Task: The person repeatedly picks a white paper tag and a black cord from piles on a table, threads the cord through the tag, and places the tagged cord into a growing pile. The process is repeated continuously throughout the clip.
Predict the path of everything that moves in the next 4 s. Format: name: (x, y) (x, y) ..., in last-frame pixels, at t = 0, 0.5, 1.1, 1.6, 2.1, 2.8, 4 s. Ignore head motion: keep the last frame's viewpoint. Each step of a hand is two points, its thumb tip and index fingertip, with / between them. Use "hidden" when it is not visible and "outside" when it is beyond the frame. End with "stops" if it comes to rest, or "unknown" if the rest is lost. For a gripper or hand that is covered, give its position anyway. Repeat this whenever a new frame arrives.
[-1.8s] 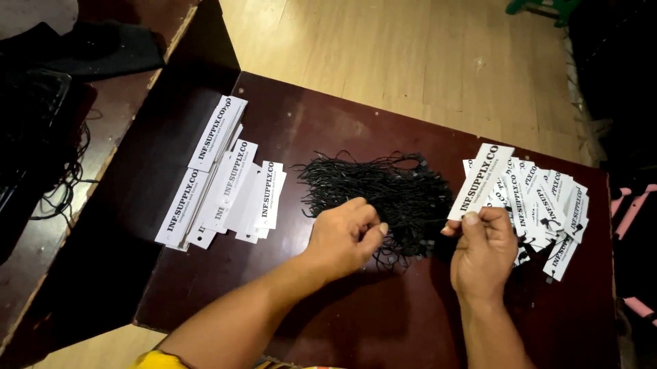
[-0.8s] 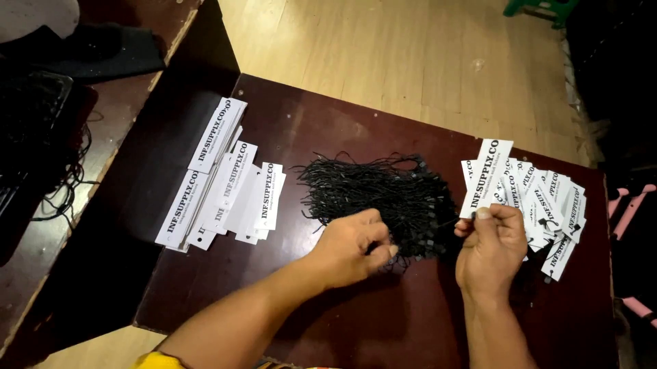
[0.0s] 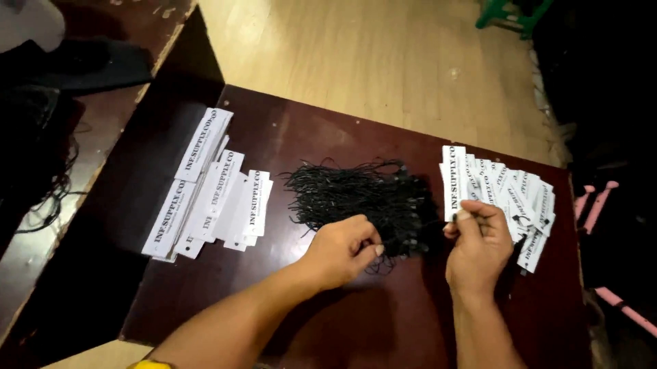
white paper tag with black cord: (454, 183) (518, 198) (498, 205) (495, 197) stops
right hand: (461, 213)/(464, 206) (523, 224)/(528, 217) (522, 225)/(522, 220) (489, 225)/(482, 217) (498, 247)/(480, 253) (448, 258)/(447, 257) (446, 258)/(451, 261)

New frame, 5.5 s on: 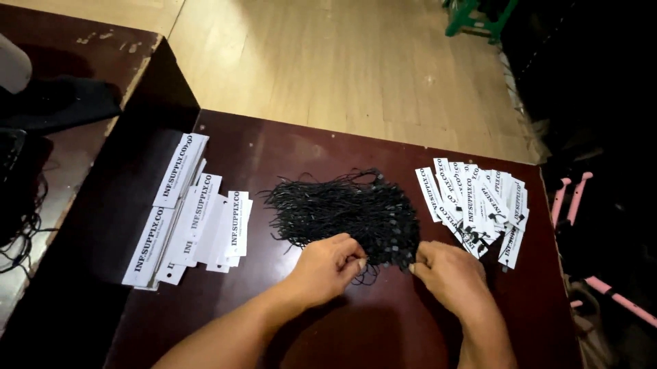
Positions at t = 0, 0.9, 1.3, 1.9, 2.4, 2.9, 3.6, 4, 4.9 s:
black cord: hidden hidden hidden hidden hidden hidden (360, 258) (365, 262) (398, 250)
left hand: (358, 264)/(359, 264) (360, 262)/(363, 262) (362, 262)/(364, 262) (359, 264)/(361, 263) (360, 263)/(359, 263) (355, 247)/(358, 250) (349, 236)/(353, 235) (358, 249)/(361, 240) (365, 252)/(366, 253)
right hand: (415, 267)/(425, 271) (412, 267)/(428, 271) (409, 269)/(422, 268) (432, 262)/(432, 269) (402, 276)/(415, 279) (391, 269)/(395, 271) (366, 273)/(367, 275) (371, 272)/(378, 274) (441, 235)/(444, 230)

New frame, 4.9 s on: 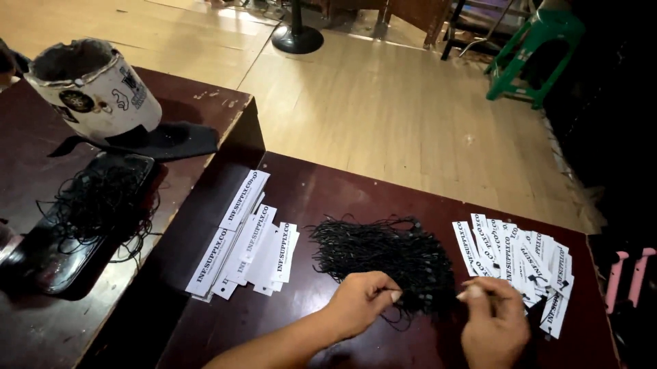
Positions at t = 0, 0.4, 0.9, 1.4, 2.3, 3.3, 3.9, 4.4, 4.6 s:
black cord: (429, 297) (444, 288) (417, 280) (409, 292) (399, 305) (398, 304) (401, 295) (401, 306) (397, 307)
left hand: (396, 295)/(397, 297) (386, 279)/(388, 283) (380, 271)/(386, 262) (388, 289)/(396, 282) (397, 300)/(405, 292) (396, 302)/(407, 280) (370, 259)/(370, 250) (303, 239)/(288, 221) (297, 243)/(291, 201)
right hand: (473, 287)/(476, 282) (524, 285)/(527, 281) (456, 289)/(453, 280) (429, 294)/(424, 283) (401, 307)/(401, 314) (399, 305)/(399, 313) (412, 296)/(411, 298) (408, 297)/(408, 299) (405, 302)/(403, 305)

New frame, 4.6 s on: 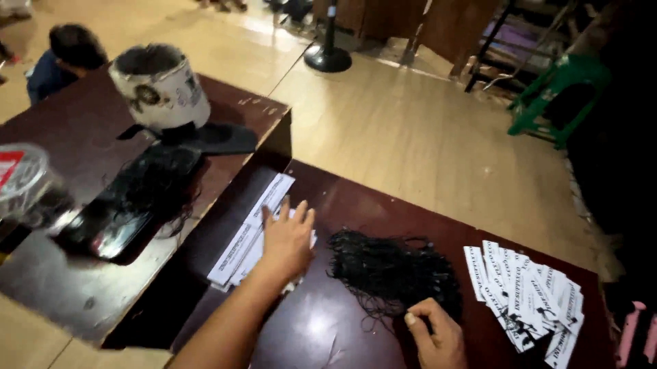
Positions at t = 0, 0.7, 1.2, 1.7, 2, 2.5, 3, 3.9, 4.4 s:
white paper tag: (307, 244) (312, 236) (377, 288) (386, 292) (392, 290) (396, 289) (405, 282) (384, 320) (396, 304)
black cord: (403, 319) (403, 319) (401, 323) (400, 326) (406, 323) (410, 322) (414, 317) (412, 326) (425, 298)
left hand: (313, 246)/(312, 207) (321, 228)/(307, 232) (380, 260)/(380, 250) (387, 274)/(389, 241) (393, 275)/(391, 267) (396, 278)/(402, 264) (403, 289)/(404, 287) (396, 290)/(393, 314) (400, 311)/(421, 293)
right hand: (412, 315)/(410, 319) (410, 312)/(408, 321) (407, 315)/(407, 325) (402, 318)/(400, 325) (408, 313)/(405, 322) (410, 312)/(410, 318) (419, 310)/(418, 316) (411, 319)/(412, 324) (432, 300)/(429, 304)

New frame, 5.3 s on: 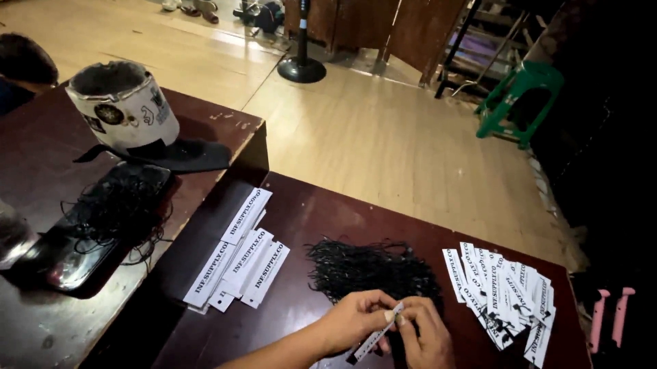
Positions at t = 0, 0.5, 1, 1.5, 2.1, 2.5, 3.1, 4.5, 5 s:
white paper tag: (377, 332) (380, 338) (373, 345) (381, 350) (380, 349) (386, 353) (387, 324) (512, 282) (527, 296)
black cord: (399, 315) (400, 316) (395, 321) (394, 319) (389, 316) (383, 311) (382, 317) (485, 323) (510, 338)
left hand: (396, 315)/(400, 313) (395, 311)/(401, 317) (394, 317)/(391, 320) (394, 315)/(386, 324) (390, 314)/(383, 323) (386, 312)/(383, 316) (374, 297)/(373, 300) outside/(403, 365) (381, 310)/(383, 310)
right hand: (404, 317)/(400, 323) (404, 318)/(401, 324) (397, 323)/(398, 328) (398, 323)/(397, 327) (394, 326)/(389, 314) (397, 332)/(388, 307) (395, 328)/(399, 334) (506, 307)/(509, 307) (540, 315)/(554, 312)

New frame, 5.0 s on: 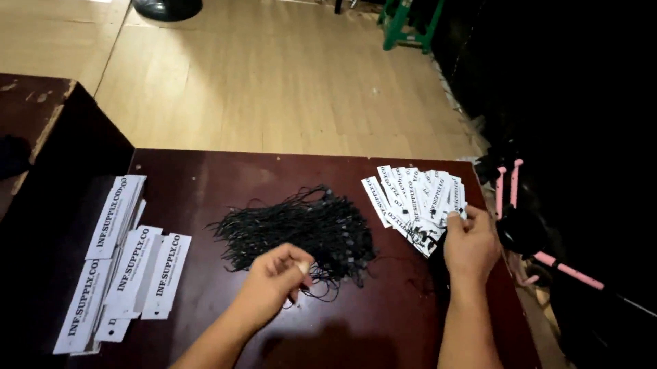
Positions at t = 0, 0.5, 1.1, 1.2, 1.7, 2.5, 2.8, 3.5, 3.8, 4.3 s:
black cord: hidden hidden (322, 278) (322, 279) (324, 279) (324, 275) (324, 277) (328, 265) (321, 275) (327, 273)
left hand: (308, 266)/(311, 264) (301, 263)/(302, 263) (309, 274)/(309, 269) (309, 275)/(309, 270) (311, 277)/(312, 269) (311, 272)/(316, 260) (323, 287)/(330, 266) (312, 264)/(307, 271) (306, 266)/(308, 268) (309, 273)/(314, 247)
right hand: (455, 215)/(466, 208) (379, 255)/(379, 260) (333, 287)/(332, 285) (332, 286)/(332, 284) (333, 283)/(338, 285) (336, 273)/(338, 278) (329, 272)/(331, 275) (340, 261)/(333, 259) (331, 277)/(327, 274) (340, 269)/(339, 265)

